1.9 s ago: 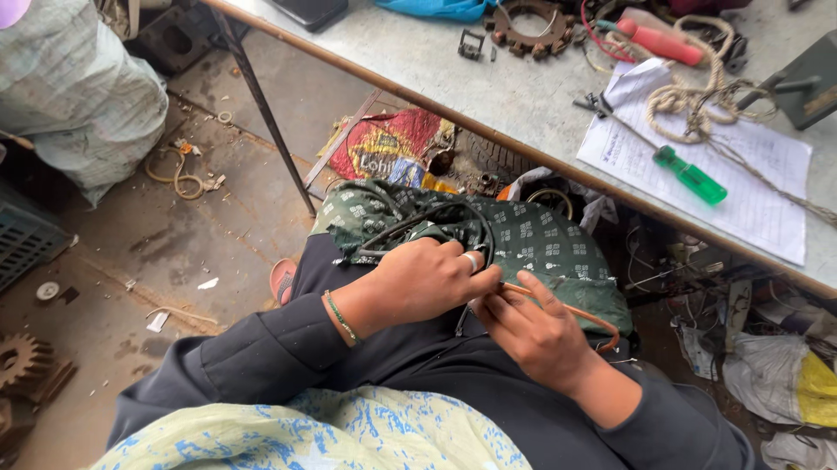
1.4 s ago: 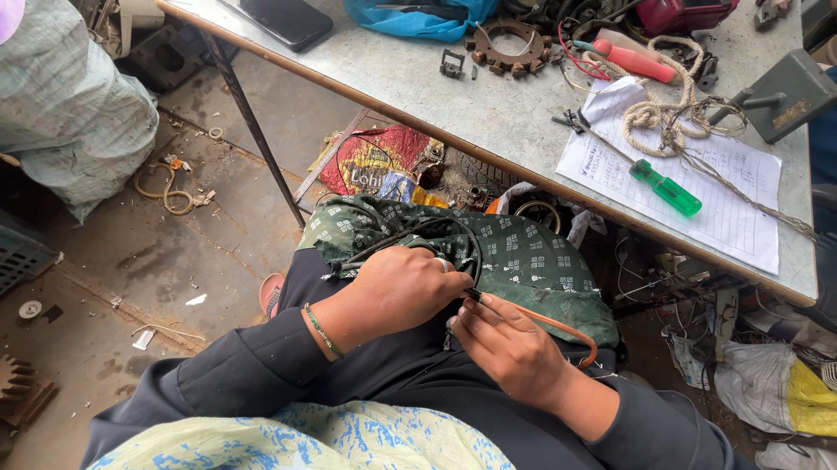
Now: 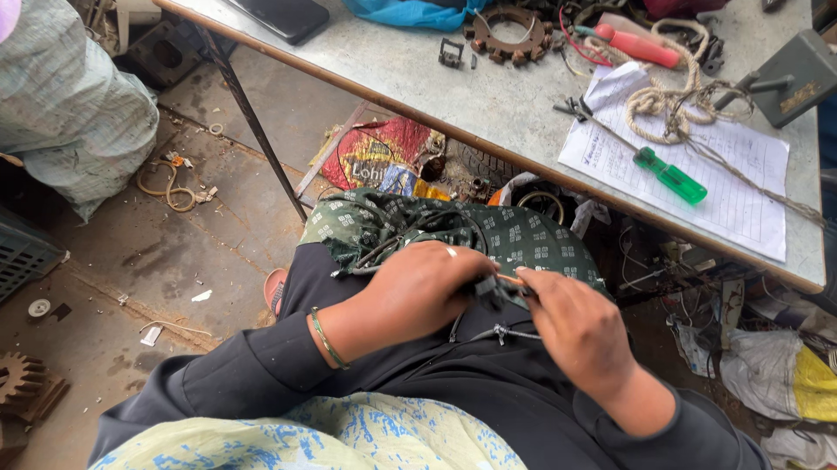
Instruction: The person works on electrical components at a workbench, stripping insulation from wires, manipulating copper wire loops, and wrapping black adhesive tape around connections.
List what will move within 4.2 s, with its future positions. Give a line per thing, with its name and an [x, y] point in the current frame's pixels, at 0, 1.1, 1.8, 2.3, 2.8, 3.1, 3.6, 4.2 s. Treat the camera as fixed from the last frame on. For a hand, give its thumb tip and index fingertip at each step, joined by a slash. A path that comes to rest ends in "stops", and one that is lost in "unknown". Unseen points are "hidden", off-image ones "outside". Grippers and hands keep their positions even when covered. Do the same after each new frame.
black cable with stripped copper end: [494, 275] [476, 295] [472, 279] [470, 290] [483, 302] [484, 307] [488, 283] [494, 284]
crumpled black tape strip: [497, 290] [506, 323] [470, 303] [475, 303] [489, 306] [491, 305] [492, 282] [486, 282]
left hand: [466, 296]/[486, 271] [475, 337]/[501, 293] [456, 291]/[456, 277] [461, 297]/[457, 278] [470, 312]/[468, 297] [480, 329]/[468, 302] [473, 292]/[478, 279] [475, 300]/[478, 285]
right hand: [526, 300]/[525, 267] [499, 335]/[501, 284] [493, 329]/[472, 310] [483, 310]/[473, 285] [500, 289]/[497, 284] [501, 289]/[502, 282] [499, 311]/[500, 280] [511, 291]/[502, 285]

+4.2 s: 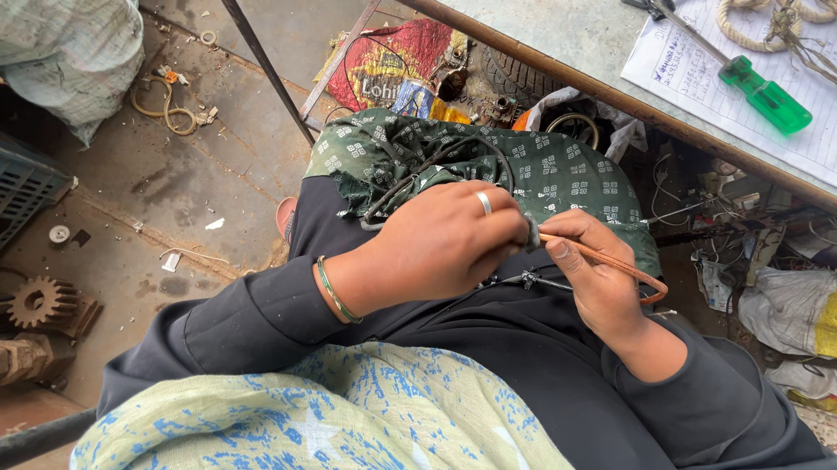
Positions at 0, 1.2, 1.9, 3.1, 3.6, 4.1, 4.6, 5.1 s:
black cable with stripped copper end: [534, 235] [541, 234] [492, 247] [515, 239] [521, 235] [503, 261] [512, 249] [503, 243]
crumpled black tape strip: [528, 235] [536, 253] [478, 260] [487, 270] [495, 263] [487, 267] [474, 274] [485, 280]
left hand: [513, 255]/[519, 238] [505, 270]/[521, 264] [485, 221]/[470, 191] [481, 252]/[517, 239] [495, 254]/[519, 233] [494, 238]/[489, 232] [501, 237]/[495, 225] [507, 235]/[494, 221]
right hand: [551, 243]/[540, 235] [574, 232]/[550, 229] [526, 275]/[520, 255] [515, 256]/[518, 237] [521, 271]/[501, 265] [528, 260]/[531, 229] [461, 315]/[452, 265] [476, 353]/[450, 345]

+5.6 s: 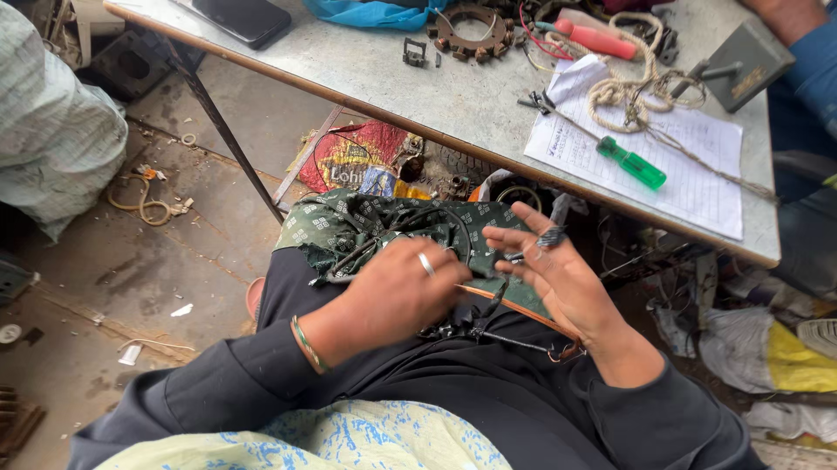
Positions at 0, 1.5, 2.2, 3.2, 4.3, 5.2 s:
black cable with stripped copper end: [460, 287] [466, 280] [442, 288] [428, 319] [424, 282] [427, 287]
crumpled black tape strip: [513, 265] [551, 263] [505, 297] [439, 313] stops
left hand: [457, 302]/[459, 279] [462, 310]/[471, 253] [434, 283]/[422, 285] [424, 313]/[421, 300] [410, 288]/[423, 273] [413, 295]/[419, 280]
right hand: [533, 247]/[515, 212] [547, 263]/[552, 220] [574, 233]/[546, 286] [479, 376]/[454, 350] [430, 297]/[426, 281] [462, 348]/[442, 289]

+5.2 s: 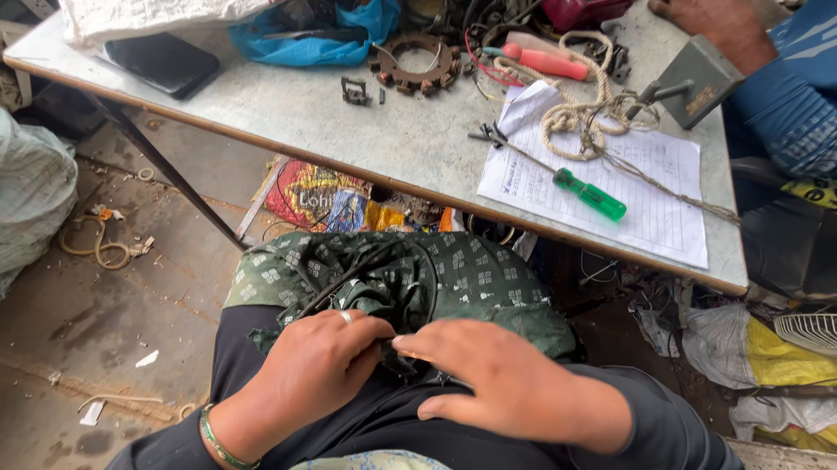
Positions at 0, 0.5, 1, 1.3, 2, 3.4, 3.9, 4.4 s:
black cable with stripped copper end: [392, 341] [394, 336] [417, 321] [422, 341] [413, 338] [410, 340] [451, 266] [418, 326]
left hand: [379, 348]/[385, 331] [394, 339]/[388, 331] [411, 325]/[391, 317] [415, 337]/[399, 325] [411, 369]/[418, 333] [411, 347]/[408, 333] [450, 447]/[453, 424] [387, 354]/[408, 319]
right hand: [432, 409]/[407, 346] [429, 383]/[397, 349] [433, 373]/[404, 347] [431, 358]/[431, 342] [460, 314]/[457, 306] [434, 362]/[441, 343] [469, 278]/[471, 270] [439, 340]/[439, 327]

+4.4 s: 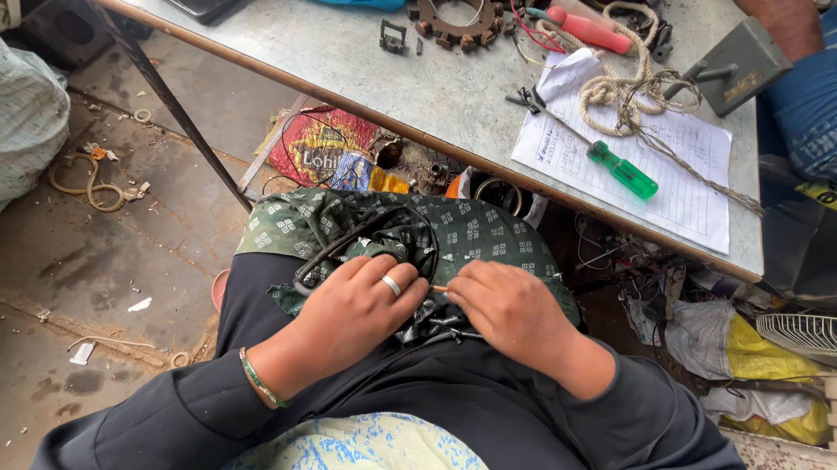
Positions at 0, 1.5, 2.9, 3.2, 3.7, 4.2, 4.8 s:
black cable with stripped copper end: [432, 287] [424, 328] [433, 284] [431, 323] [420, 295] [420, 305] [431, 292]
crumpled black tape strip: [434, 321] [428, 320] [437, 322] [455, 334] [441, 326] [446, 333] [455, 316]
left hand: [398, 312]/[422, 279] [418, 331]/[410, 318] [425, 310]/[417, 252] [444, 344]/[444, 313] [430, 301]/[429, 303] [436, 310]/[429, 312] [443, 336]/[449, 304]
right hand: [452, 302]/[452, 289] [442, 328]/[433, 300] [462, 294]/[456, 280] [468, 334]/[462, 316] [446, 300]/[445, 289] [451, 315]/[435, 293] [457, 294]/[447, 282]

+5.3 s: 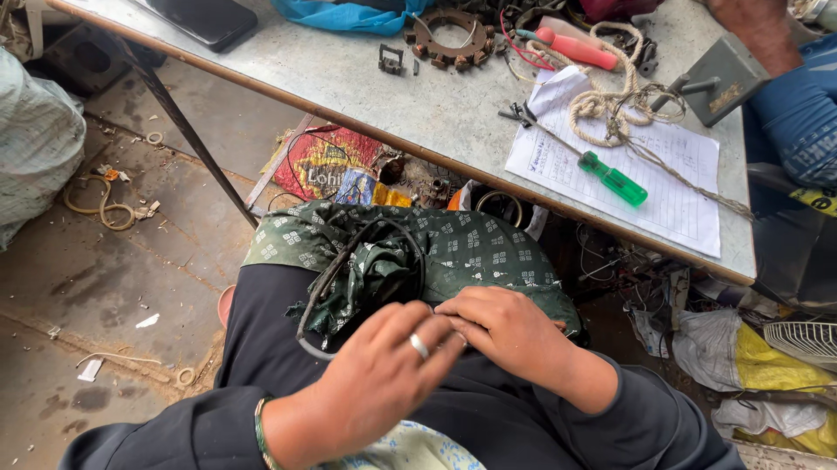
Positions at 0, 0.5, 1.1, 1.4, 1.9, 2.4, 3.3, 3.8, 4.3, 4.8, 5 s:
black cable with stripped copper end: [425, 320] [434, 320] [412, 318] [412, 325] [397, 344] [387, 349] [389, 340] [384, 342] [391, 330] [403, 334] [401, 317]
crumpled black tape strip: [451, 336] [446, 343] [424, 341] [418, 341] [435, 324] stops
grey utility knife: hidden [617, 38] [617, 38] [617, 38] [617, 38] [617, 38] outside outside [621, 55] [483, 372] [477, 401]
left hand: [424, 372]/[451, 325] [402, 339]/[415, 314] [390, 326]/[387, 320] [394, 322]/[386, 321] [380, 365]/[393, 342] [359, 378]/[387, 353] [372, 352]/[393, 344] [364, 359]/[388, 344] [371, 362]/[391, 338] [385, 346]/[401, 327] [380, 347]/[404, 321]
right hand: [451, 324]/[443, 310] [469, 318]/[454, 311] [456, 337]/[440, 321] [442, 358]/[432, 333] [639, 128]/[635, 129] [668, 59]/[654, 44] [641, 57]/[614, 35] [656, 22]/outside [704, 129]/[676, 116] [505, 375]/[498, 316] [491, 411]/[484, 350]

